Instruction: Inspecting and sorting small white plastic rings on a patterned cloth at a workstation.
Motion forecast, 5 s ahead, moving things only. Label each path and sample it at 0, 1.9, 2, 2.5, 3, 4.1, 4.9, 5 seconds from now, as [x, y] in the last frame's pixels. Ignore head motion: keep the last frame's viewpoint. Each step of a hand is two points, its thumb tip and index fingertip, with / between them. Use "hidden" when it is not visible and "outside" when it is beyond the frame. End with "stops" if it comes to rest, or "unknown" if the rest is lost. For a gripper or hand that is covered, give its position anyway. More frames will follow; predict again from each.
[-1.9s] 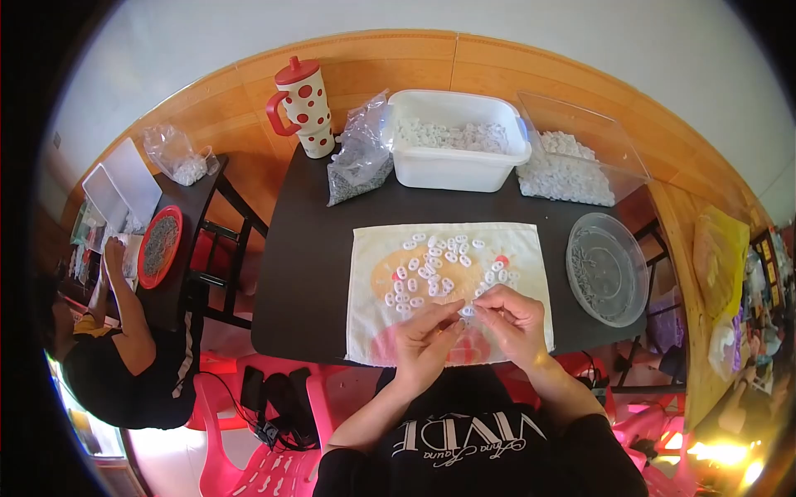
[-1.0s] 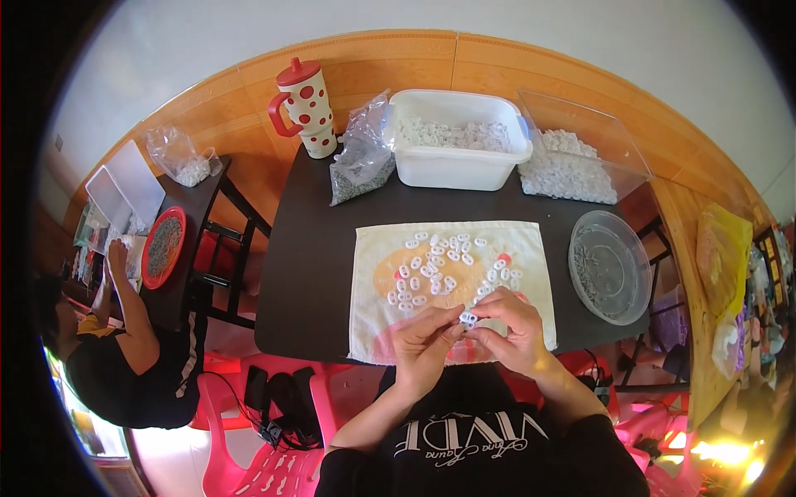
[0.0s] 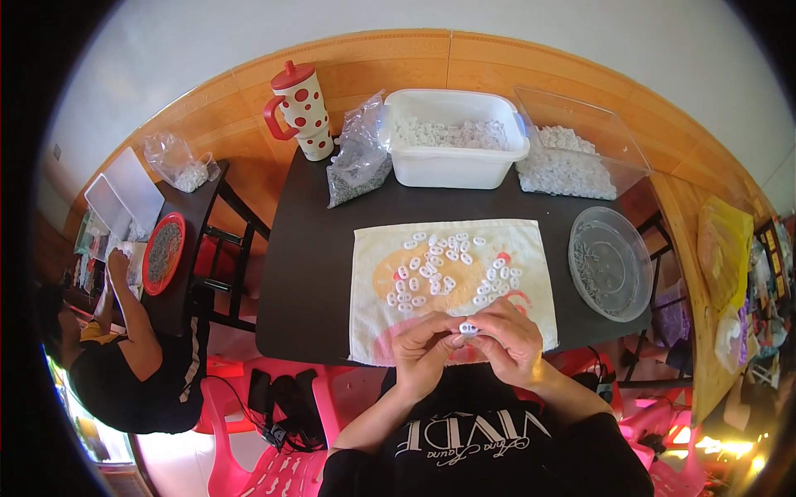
left hand: [462, 340]/[463, 321] [462, 351]/[469, 336] [459, 350]/[465, 334] [451, 324]/[453, 314] [463, 326]/[469, 316] [437, 294]/[444, 278] [450, 281]/[452, 277] [449, 281]/[450, 276]
right hand: [472, 337]/[470, 319] [469, 264]/[472, 256] [467, 266]/[470, 257] [492, 324]/[491, 313] [603, 301]/[602, 289] [592, 293]/[592, 281] [607, 274]/[610, 270] [609, 273]/[612, 269]

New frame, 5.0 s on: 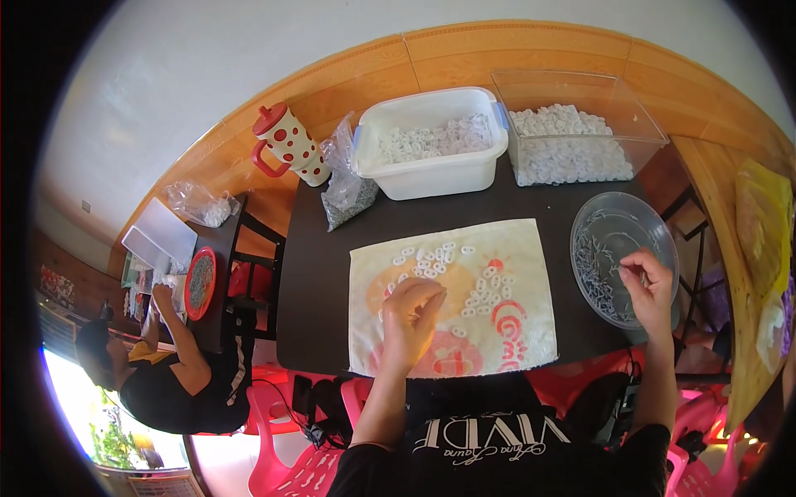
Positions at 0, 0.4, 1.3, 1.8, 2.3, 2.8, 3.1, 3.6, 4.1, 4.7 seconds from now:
small white plastic ring: hidden hidden [436, 308] [441, 314] [447, 315] [451, 326] [445, 331] [437, 338] stops
small metal pin: [621, 266] [622, 265] [625, 262] [587, 279] [538, 299] [478, 320] [449, 326] [440, 335] stops
left hand: [437, 294]/[439, 289] [436, 300]/[441, 288] [430, 314]/[433, 300] [433, 314]/[435, 307] [445, 321]/[447, 307] [448, 335]/[448, 318] [442, 342]/[442, 323] [437, 347]/[437, 330] [436, 350]/[436, 333] [439, 348]/[442, 334]
right hand: [623, 271]/[625, 267] [623, 272]/[624, 268] [625, 269]/[625, 260] [632, 281]/[629, 267] [634, 284]/[626, 273] [486, 324]/[483, 320] [461, 330]/[458, 323] [456, 336]/[446, 333] [455, 340]/[443, 337] [453, 341]/[444, 343]

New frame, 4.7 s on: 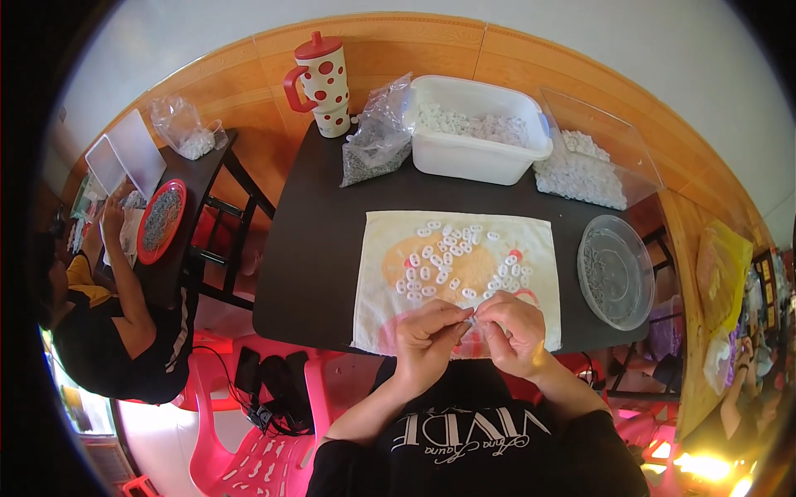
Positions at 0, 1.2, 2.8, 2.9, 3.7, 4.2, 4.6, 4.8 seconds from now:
small white plastic ring: [471, 318] [463, 314] [448, 308] [448, 309] [457, 318] [473, 319] hidden hidden
small metal pin: [473, 317] hidden [446, 308] [445, 309] [455, 317] hidden hidden hidden
left hand: [462, 327]/[471, 312] [461, 323]/[467, 308] [440, 313]/[442, 304] [440, 314]/[442, 305] [447, 319]/[451, 307] [466, 328]/[471, 297] [464, 327]/[472, 305] [462, 327]/[468, 307]
right hand: [486, 319]/[483, 319] [476, 309]/[473, 296] [498, 318]/[495, 312] [498, 320]/[495, 313] [500, 320]/[500, 316] [485, 313]/[483, 307] [483, 319]/[480, 312] [479, 330]/[478, 313]

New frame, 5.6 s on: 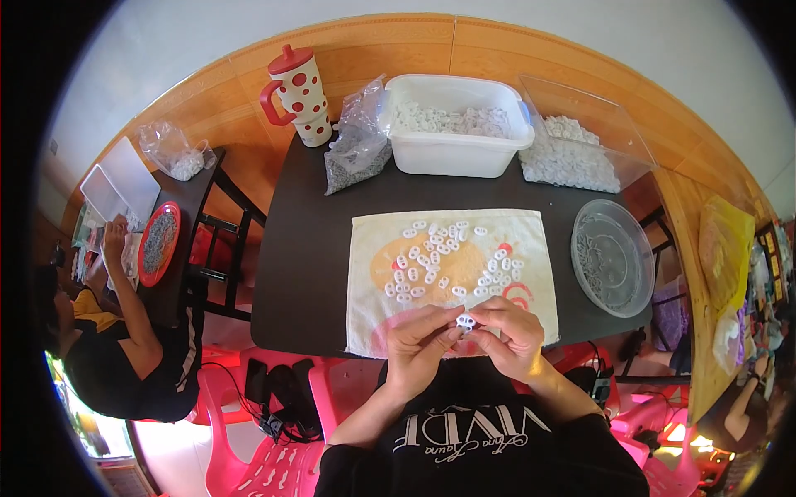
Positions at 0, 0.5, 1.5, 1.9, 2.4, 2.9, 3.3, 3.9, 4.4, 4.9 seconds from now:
white oval plastic piece: [465, 321] [465, 325] [466, 324] [463, 319] [489, 295] [485, 303] [475, 297] [469, 295] [461, 305] [463, 328]
left hand: [457, 334]/[463, 309] [457, 336]/[459, 312] [459, 339]/[462, 311] [456, 333]/[456, 305] [446, 334]/[455, 319] [442, 318]/[447, 307] [452, 315]/[456, 309] [453, 319]/[457, 295] stops
right hand: [468, 333]/[471, 315] [469, 335]/[470, 315] [471, 338]/[470, 317] [470, 322]/[467, 315] [494, 301]/[496, 295] [491, 307]/[491, 301] [483, 305]/[482, 297] [480, 300]/[479, 292] [470, 313]/[467, 304] [470, 323]/[467, 306]

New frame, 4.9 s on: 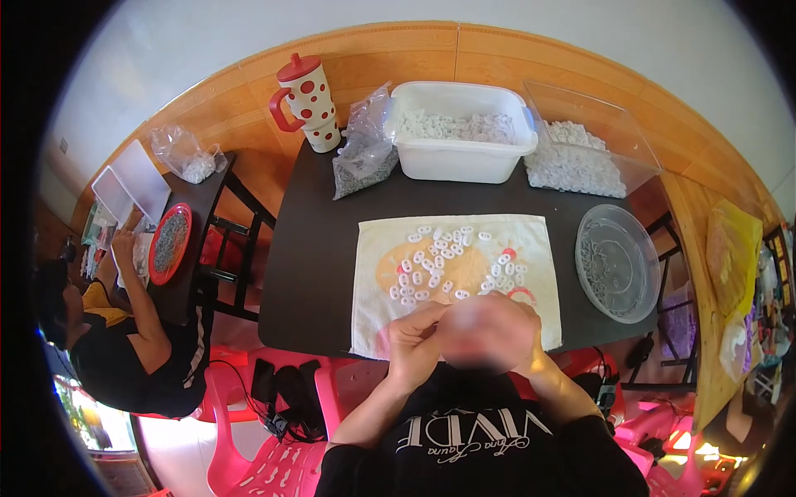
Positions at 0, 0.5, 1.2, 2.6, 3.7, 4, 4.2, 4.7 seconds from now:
white oval plastic piece: [465, 331] [465, 358] hidden hidden hidden hidden hidden hidden
left hand: [457, 327]/[462, 305] [458, 360]/[460, 349] [449, 337]/[452, 321] [414, 465]/[394, 461] [462, 480]/[500, 482] [465, 299]/[469, 281] [458, 306]/[464, 299] [456, 314]/[460, 305]
right hand: [473, 327]/[470, 309] [471, 361]/[475, 347] [579, 164]/[578, 151] [448, 265]/[435, 253] [470, 266]/[469, 263] [485, 282]/[476, 281] [491, 305]/[487, 299] [613, 304]/[616, 301]

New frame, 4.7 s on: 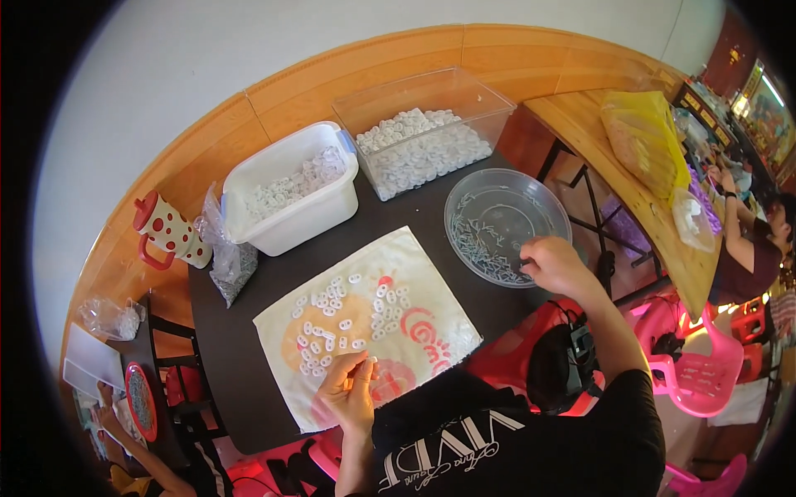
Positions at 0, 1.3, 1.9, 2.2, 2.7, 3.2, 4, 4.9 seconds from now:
small white plastic ring: [373, 359] [378, 358] [381, 347] [382, 341] [390, 339] [371, 360] stops
left hand: [366, 362]/[364, 354] [378, 364]/[370, 347] [387, 352]/[378, 338] [383, 347]/[376, 339] [390, 348]/[382, 334] [370, 367]/[359, 350] stops
right hand: [528, 267]/[529, 261] [381, 354]/[379, 351] [386, 337]/[387, 339] [379, 335]/[378, 333] [391, 329]/[390, 327] [373, 352]/[374, 352] [380, 347]/[366, 344] [379, 349]/[359, 347]

